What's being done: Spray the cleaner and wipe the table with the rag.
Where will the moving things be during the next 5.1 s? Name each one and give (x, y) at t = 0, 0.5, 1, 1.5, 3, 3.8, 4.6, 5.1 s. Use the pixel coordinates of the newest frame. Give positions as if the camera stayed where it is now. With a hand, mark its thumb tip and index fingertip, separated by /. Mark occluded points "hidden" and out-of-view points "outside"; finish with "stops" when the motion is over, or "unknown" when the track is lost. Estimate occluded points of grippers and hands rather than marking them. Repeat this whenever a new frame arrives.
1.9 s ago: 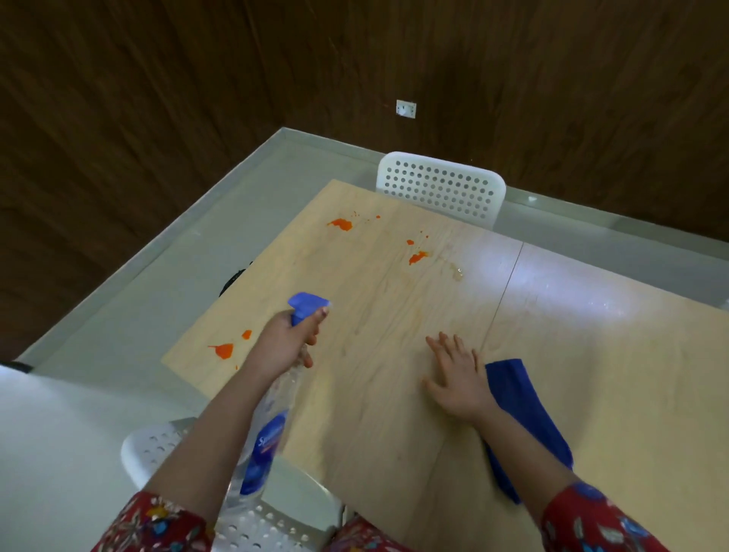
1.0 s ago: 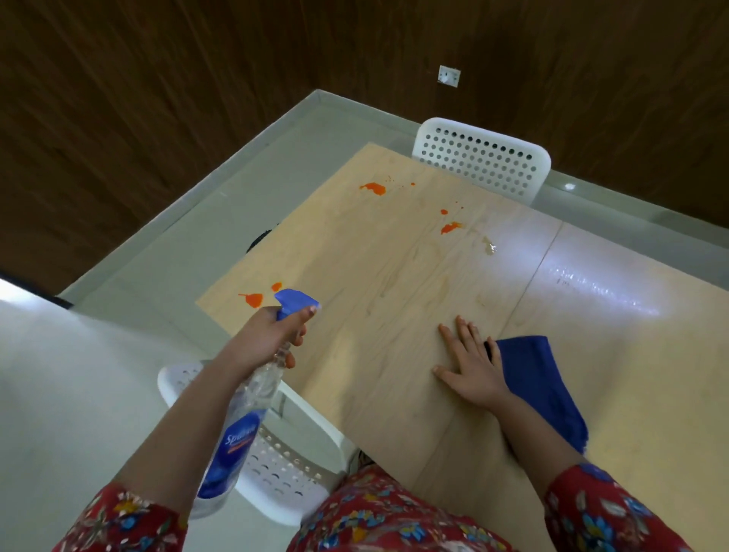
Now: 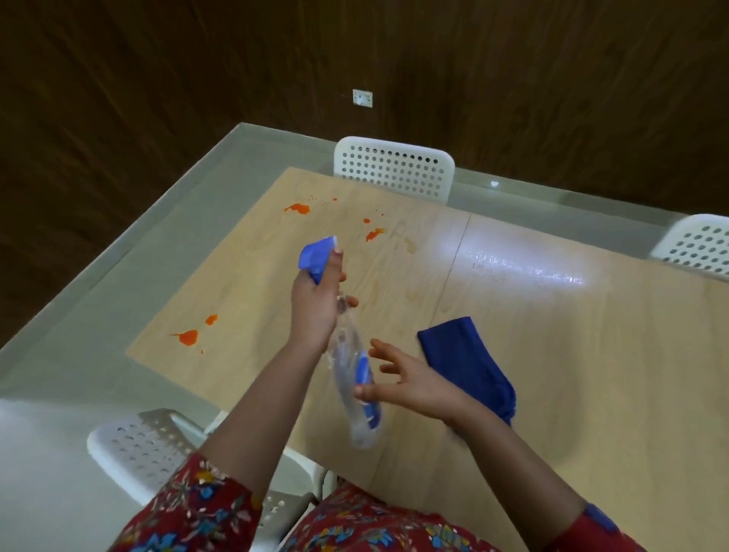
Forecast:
clear spray bottle with blue nozzle: (347, 353) (572, 333) (638, 323) (626, 367) stops
dark blue rag: (469, 366) (469, 366) (467, 372) (451, 281) (301, 181) (317, 204) (335, 238) (416, 282)
left hand: (335, 247)/(342, 265) (458, 314)/(444, 300) (516, 355)/(471, 329) (474, 279)/(471, 254) (311, 173)/(305, 163) (329, 201)/(322, 186) (341, 243)/(347, 224) (436, 288)/(443, 263)
right hand: (352, 388)/(370, 337) (526, 363)/(580, 346) (559, 352)/(602, 367) (510, 291)/(505, 275) (410, 224)/(416, 213) (408, 223)/(416, 213) (435, 210)/(432, 204) (476, 254)/(476, 239)

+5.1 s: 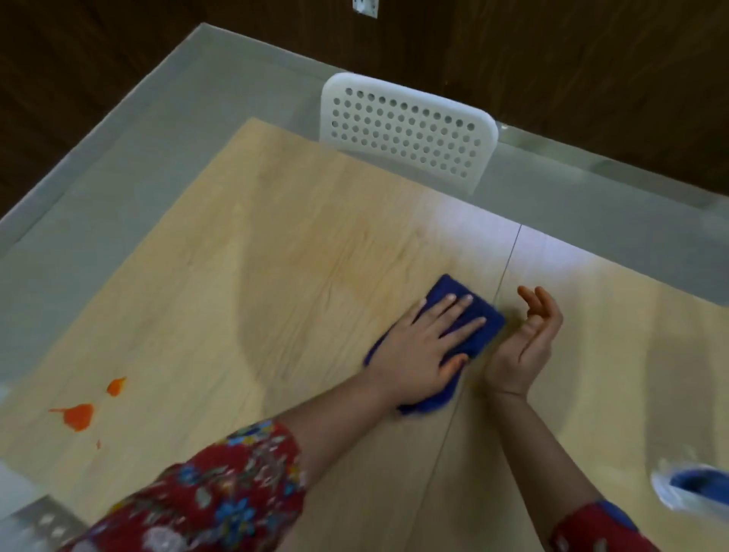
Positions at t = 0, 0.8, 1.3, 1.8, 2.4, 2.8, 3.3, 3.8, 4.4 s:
dark blue rag: (435, 343) (264, 274) (173, 262) (290, 394) (370, 481) (340, 493) (93, 366) (170, 465) (259, 536)
left hand: (464, 356)/(477, 315) (290, 264)/(278, 231) (199, 256)/(195, 223) (317, 401)/(331, 357) (398, 505)/(421, 456) (373, 527)/(393, 475) (114, 360)/(114, 321) (200, 469)/(201, 413) outside/(302, 491)
right hand: (537, 317)/(539, 291) (409, 321)/(405, 300) (377, 332)/(381, 306) (403, 336)/(402, 311) (517, 453)/(508, 421) (427, 450)/(423, 412) (336, 447)/(347, 407) (325, 452)/(341, 408) (369, 461)/(368, 427)

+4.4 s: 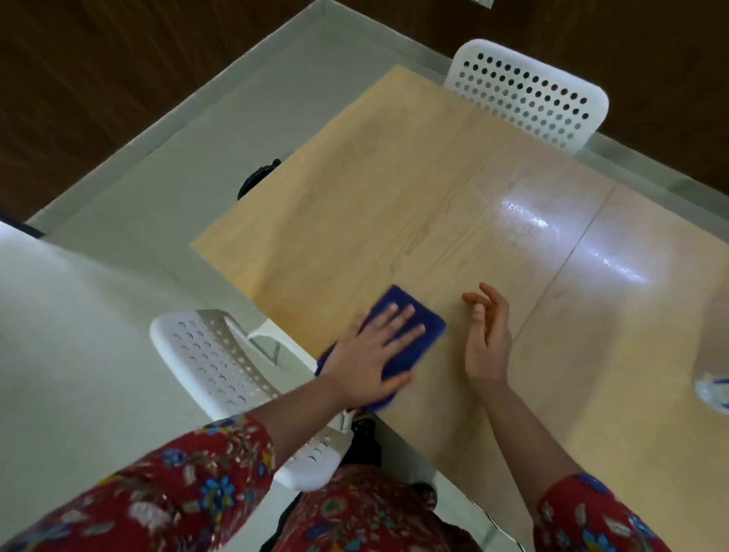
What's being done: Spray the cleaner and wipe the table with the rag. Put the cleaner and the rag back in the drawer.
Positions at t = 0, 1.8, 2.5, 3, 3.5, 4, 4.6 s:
dark blue rag: (384, 345) (502, 315) (518, 363) (501, 342) (547, 308) (637, 203) (562, 233)
left hand: (413, 371)/(419, 324) (421, 243)/(439, 258) (523, 305)/(511, 345) (498, 274)/(503, 267) (507, 256)/(518, 230) (561, 195)/(569, 176) (605, 257)/(613, 222)
right hand: (480, 305)/(479, 287) (689, 337)/(674, 327) (586, 345)/(551, 320) (579, 341)/(584, 321) (633, 315)/(620, 280) (680, 261)/(679, 242) (639, 280)/(642, 264)

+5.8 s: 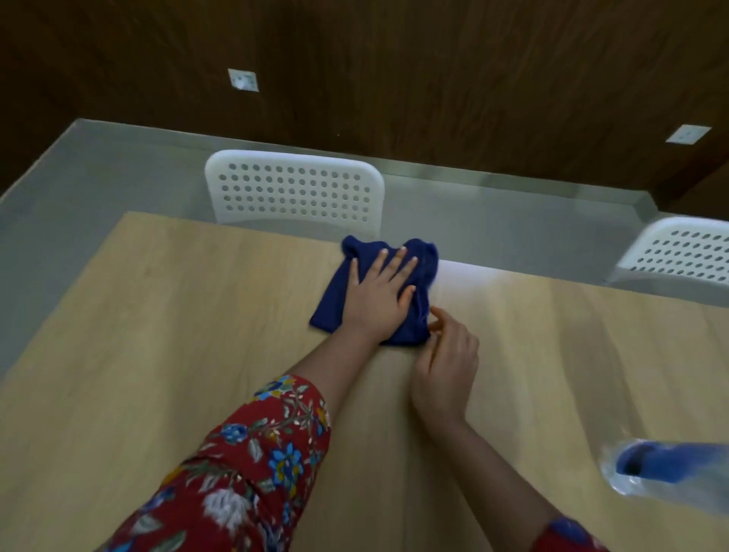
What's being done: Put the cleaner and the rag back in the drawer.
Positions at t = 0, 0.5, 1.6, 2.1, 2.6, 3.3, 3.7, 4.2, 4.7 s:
dark blue rag: (378, 290) (140, 247) (137, 321) (142, 282) (265, 330) (314, 337) (321, 401) (196, 365) outside
left hand: (409, 284)/(411, 254) (160, 229)/(151, 208) (164, 310)/(165, 280) (172, 270)/(159, 244) (293, 327)/(292, 291) (341, 329)/(334, 295) (350, 405)/(355, 361) (226, 362)/(233, 324) (22, 430)/(12, 391)
right hand: (437, 336)/(435, 313) (328, 310)/(337, 284) (330, 307)/(338, 281) (329, 307)/(337, 280) (358, 297)/(355, 273) (465, 349)/(476, 325) (384, 358)/(395, 326) (288, 395)/(307, 356) (277, 397)/(297, 358)

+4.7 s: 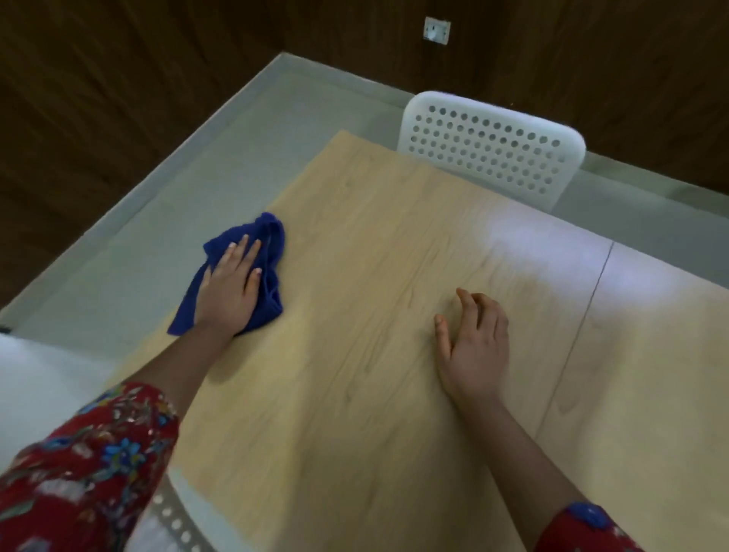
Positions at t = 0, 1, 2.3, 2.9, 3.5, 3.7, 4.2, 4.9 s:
dark blue rag: (232, 277) (409, 409) (268, 356) (171, 332) (313, 495) (231, 434) (306, 506) (243, 433)
left hand: (258, 267)/(256, 239) (437, 425)/(455, 382) (296, 355)/(291, 318) (195, 326)/(197, 295) (346, 509)/(349, 452) (251, 439)/(260, 393) (328, 529)/(347, 478) (274, 430)/(269, 387)
right hand: (443, 316)/(463, 292) (629, 417)/(589, 375) (447, 418)/(443, 387) (383, 392)/(384, 365) (418, 467)/(419, 429) (424, 486)/(429, 440) (472, 485)/(466, 451) outside

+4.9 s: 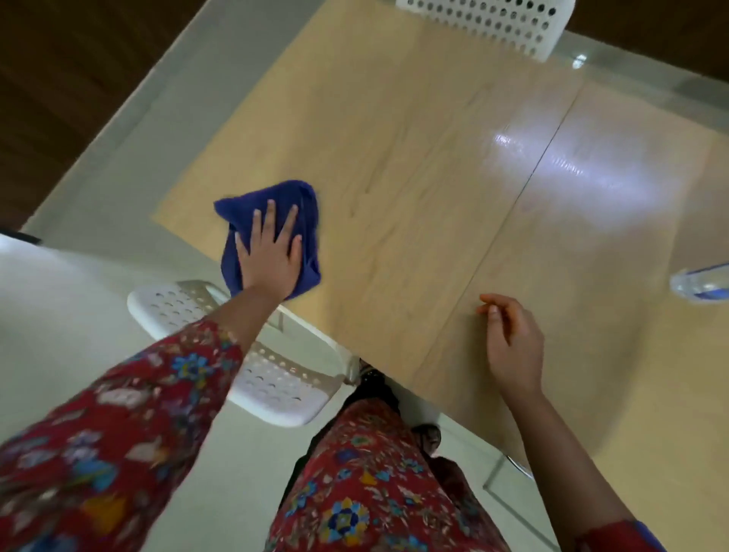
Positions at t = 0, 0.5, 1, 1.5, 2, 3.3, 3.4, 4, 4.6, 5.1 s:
dark blue rag: (271, 239) (264, 251) (293, 145) (438, 224) (496, 289) (586, 517) (605, 550) outside (678, 541) (708, 468)
left hand: (295, 236)/(288, 207) (285, 259)/(288, 230) (317, 144)/(315, 116) (456, 241)/(478, 214) (524, 316)/(542, 281) (590, 461)/(599, 465) (617, 479)/(605, 427) unknown
right hand: (493, 308)/(479, 296) (414, 234)/(405, 228) (435, 180)/(422, 173) (530, 222)/(519, 206) (599, 387)/(584, 364) outside/(612, 548) outside unknown

